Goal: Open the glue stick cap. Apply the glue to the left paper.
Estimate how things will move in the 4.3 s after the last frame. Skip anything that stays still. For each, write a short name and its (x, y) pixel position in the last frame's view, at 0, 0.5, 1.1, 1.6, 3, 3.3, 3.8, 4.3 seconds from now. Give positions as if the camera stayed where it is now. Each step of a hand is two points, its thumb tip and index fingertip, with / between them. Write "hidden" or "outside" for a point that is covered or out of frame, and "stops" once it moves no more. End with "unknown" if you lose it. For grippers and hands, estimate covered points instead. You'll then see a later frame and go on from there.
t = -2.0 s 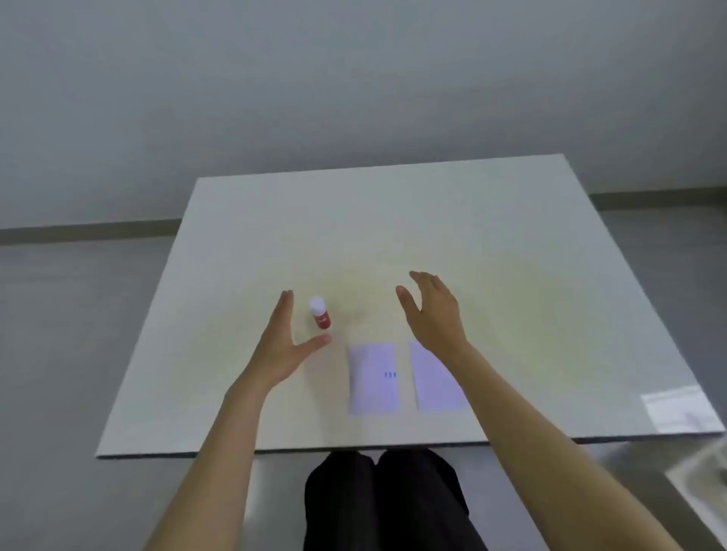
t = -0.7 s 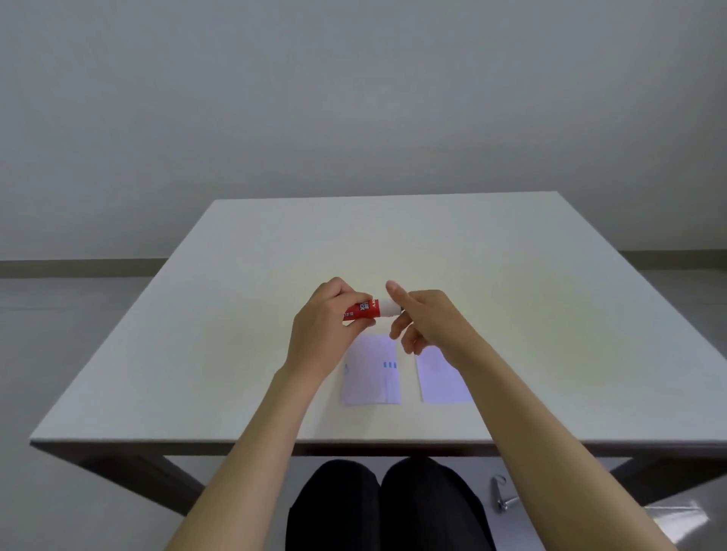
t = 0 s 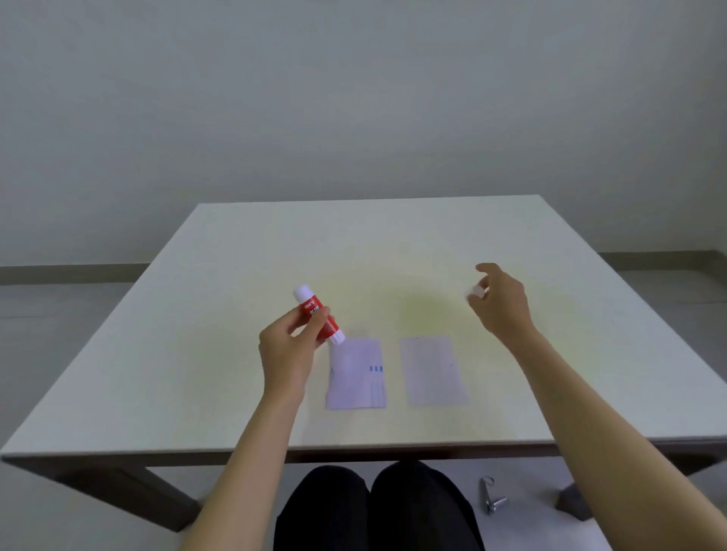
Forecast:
red glue stick: (319, 315) (336, 305) (343, 318) (349, 310) (363, 345) (353, 370) (378, 370) (407, 363)
white glue stick cap: (477, 292) (474, 310) stops
left hand: (323, 310)/(326, 313) (338, 294)/(332, 297) (345, 306)/(341, 305) (351, 298)/(341, 302) (340, 390)/(337, 334) (339, 392)/(336, 335) stops
right hand: (477, 290)/(478, 269) (367, 325)/(368, 301) (375, 310)/(362, 346) (381, 302)/(369, 343) (361, 348)/(363, 339) (355, 375)/(353, 365) (381, 371)/(378, 360) (411, 367)/(403, 359)

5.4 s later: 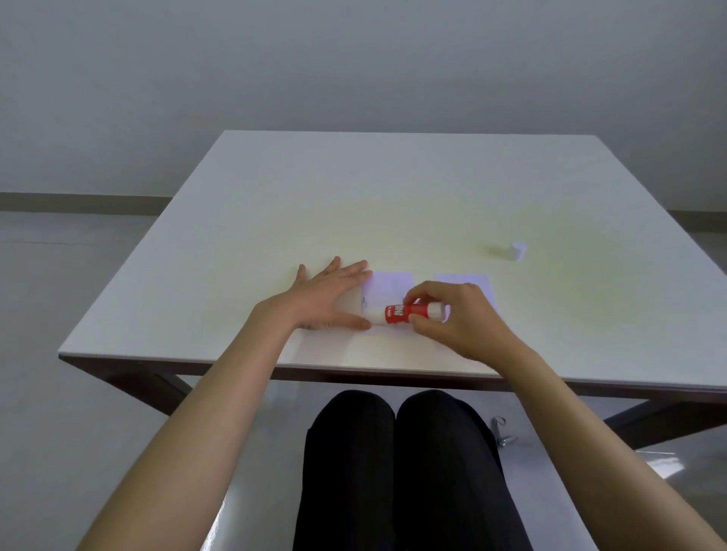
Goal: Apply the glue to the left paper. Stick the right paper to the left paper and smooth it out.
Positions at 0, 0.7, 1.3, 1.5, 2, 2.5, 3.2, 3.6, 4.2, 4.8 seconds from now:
red glue stick: (408, 314) (403, 237) (329, 212) (327, 222) stops
paper slip with printed text: (387, 299) (387, 299) (387, 299) (395, 305) (400, 331) (460, 264) (490, 287) (487, 304) (485, 307) (481, 309)
left hand: (370, 324)/(369, 267) (399, 237)/(404, 231) (330, 205)/(336, 221) (326, 220)/(330, 225) (327, 228)/(326, 227) (369, 257)/(379, 267) (443, 288)/(447, 293) (441, 303)/(446, 309) (437, 306)/(442, 311) (453, 317)/(451, 281)
right hand: (414, 316)/(406, 308) (410, 243)/(392, 242) (381, 315)/(378, 293) (374, 324)/(371, 308) (372, 384)/(386, 373) (491, 265)/(492, 266) (504, 306)/(508, 315) (499, 323)/(507, 333) (504, 325)/(509, 334) (493, 318)/(497, 311)

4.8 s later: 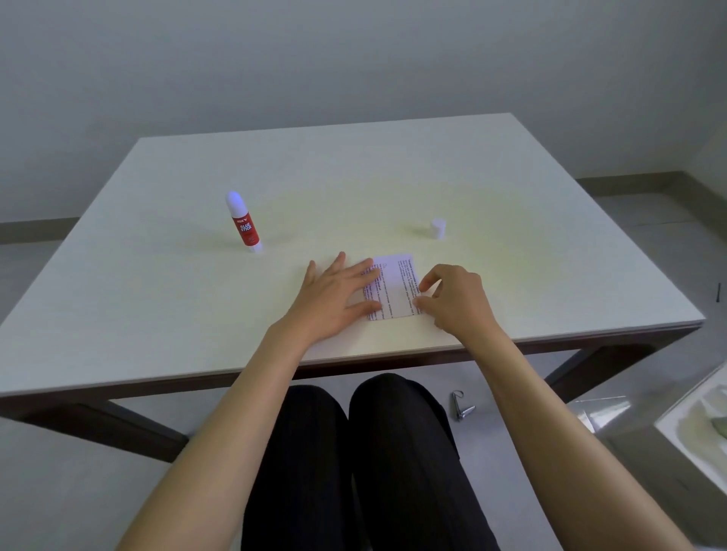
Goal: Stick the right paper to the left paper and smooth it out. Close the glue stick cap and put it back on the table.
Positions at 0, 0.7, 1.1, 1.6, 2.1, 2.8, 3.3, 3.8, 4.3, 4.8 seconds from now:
red glue stick: (245, 226) (245, 226) (245, 226) (245, 226) (245, 226) (245, 226) (244, 225) (304, 214) (316, 215) (321, 220)
paper slip with printed text: (393, 287) (339, 284) stops
left hand: (380, 300)/(378, 265) (342, 308)/(334, 253) (342, 312)/(335, 253) (341, 312)/(333, 254) (343, 313)/(334, 253) (340, 315)/(331, 253) (261, 225)/(237, 217) (300, 207)/(309, 205) (313, 206)/(322, 204) (319, 210)/(325, 209)
right hand: (418, 296)/(421, 288) (348, 288)/(353, 255) (347, 275)/(352, 243) (336, 327)/(353, 273) (324, 335)/(328, 283) (353, 293)/(361, 253) (366, 270)/(377, 241) (330, 221)/(310, 250) (342, 224)/(320, 242) (345, 231)/(324, 250)

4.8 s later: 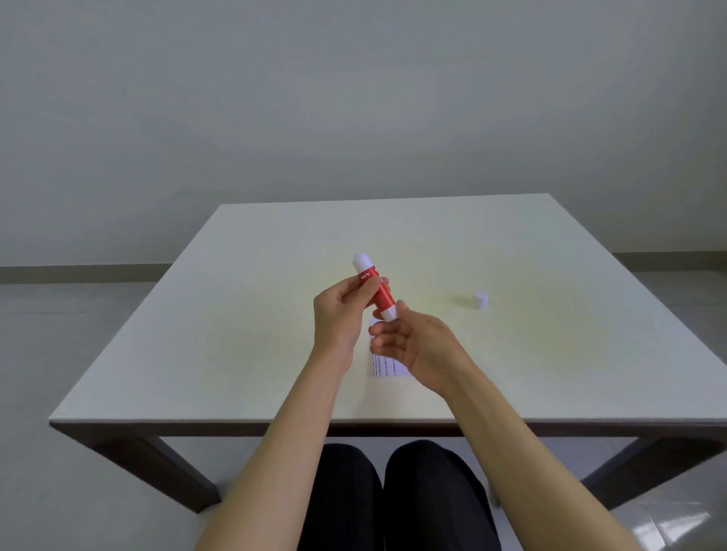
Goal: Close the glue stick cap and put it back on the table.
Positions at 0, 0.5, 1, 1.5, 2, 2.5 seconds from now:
red glue stick: (376, 289) (356, 293) (369, 301) (374, 304) (370, 314) (324, 286)
white glue stick cap: (480, 300) (480, 300) (403, 280) (394, 289) (386, 307) (321, 263)
left hand: (376, 280)/(382, 280) (364, 298)/(363, 290) (380, 305)/(380, 286) (388, 300)/(388, 290) (380, 312)/(381, 305) (320, 277)/(318, 282)
right hand: (397, 299)/(376, 314) (480, 307)/(487, 276) (405, 289)/(398, 278) (387, 288)/(390, 278) (377, 288)/(417, 310) (404, 307)/(406, 313)

